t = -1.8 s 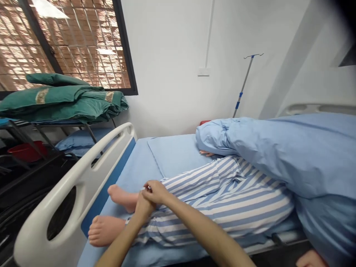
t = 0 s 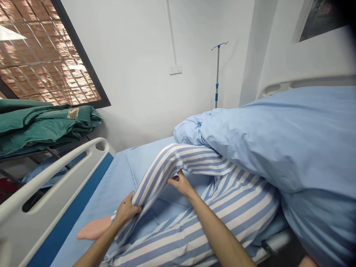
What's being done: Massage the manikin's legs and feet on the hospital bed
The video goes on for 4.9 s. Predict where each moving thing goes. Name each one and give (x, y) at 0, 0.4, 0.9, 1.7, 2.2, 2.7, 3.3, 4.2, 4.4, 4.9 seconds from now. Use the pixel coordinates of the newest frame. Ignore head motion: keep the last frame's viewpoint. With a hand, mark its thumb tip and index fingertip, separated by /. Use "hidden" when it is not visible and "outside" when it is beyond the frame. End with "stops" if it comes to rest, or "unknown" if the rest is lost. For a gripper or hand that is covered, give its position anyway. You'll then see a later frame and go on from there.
manikin's right leg in striped pajamas: (164, 162) (172, 148) (155, 192) (151, 187) (173, 147) (169, 151) (148, 201) (168, 148) (170, 147) (160, 158)
left hand: (139, 207)/(139, 193) (157, 195)/(154, 186) (112, 225)/(119, 204) (106, 216)/(115, 197) (156, 195)/(152, 187) (152, 199)/(150, 191) (112, 234)/(119, 213) (156, 196)/(152, 187) (158, 195)/(155, 186) (145, 206)/(142, 193)
right hand: (169, 180)/(172, 170) (173, 181)/(177, 164) (176, 198)/(174, 190) (175, 204)/(175, 194) (176, 181)/(179, 164) (181, 180)/(182, 166) (179, 205)/(181, 204) (177, 181)/(179, 166) (177, 182)/(180, 166) (181, 185)/(181, 170)

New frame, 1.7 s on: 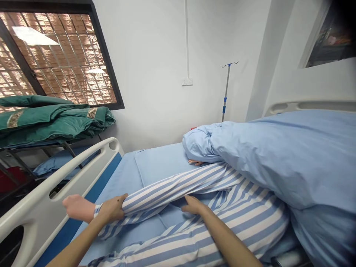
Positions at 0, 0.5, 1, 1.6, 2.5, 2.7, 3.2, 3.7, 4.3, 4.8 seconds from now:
manikin's right leg in striped pajamas: (170, 188) (192, 153) (189, 157) (167, 200) (188, 154) (190, 153) (181, 162) (164, 198) (148, 207) (138, 224)
left hand: (119, 213)/(127, 196) (165, 199)/(162, 190) (162, 202)/(160, 194) (122, 232)/(128, 212) (165, 200)/(162, 191) (168, 198)/(164, 190) (155, 208)/(152, 195) (120, 234)/(127, 213) (122, 233)/(127, 211) outside/(125, 259)
right hand: (183, 209)/(183, 199) (187, 186)/(190, 170) (191, 187)/(193, 173) (187, 211)/(189, 211) (188, 187)/(190, 172) (187, 188)/(190, 172) (190, 191)/(191, 176) (186, 211)/(185, 205) (188, 211)/(185, 205) (186, 215)/(182, 208)

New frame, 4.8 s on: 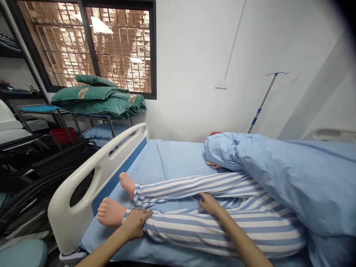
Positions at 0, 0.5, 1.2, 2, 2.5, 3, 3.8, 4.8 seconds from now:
manikin's left leg in striped pajamas: (197, 230) (198, 224) (200, 211) (234, 202) (211, 210) (194, 219) (191, 217) (232, 192)
left hand: (141, 230)/(153, 214) (141, 224)/(153, 209) (149, 217)/(159, 201) (196, 230)/(200, 219) (161, 231)/(170, 212) (144, 225)/(154, 210) (143, 222)/(154, 207) (194, 229)/(200, 217)
right hand: (202, 202)/(198, 196) (201, 252)/(200, 252) (217, 243)/(216, 242) (258, 228)/(251, 217) (220, 237)/(215, 228) (194, 238)/(193, 241) (200, 245)/(199, 247) (283, 227)/(269, 212)

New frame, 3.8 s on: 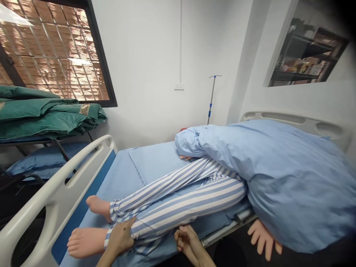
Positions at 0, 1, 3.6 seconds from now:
manikin's left leg in striped pajamas: (175, 211) (204, 176) (212, 177)
left hand: (127, 238)/(136, 218) (176, 218)/(179, 206) (177, 222)/(179, 207)
right hand: (182, 228)/(181, 230) (224, 185)/(217, 180) (230, 185)/(225, 175)

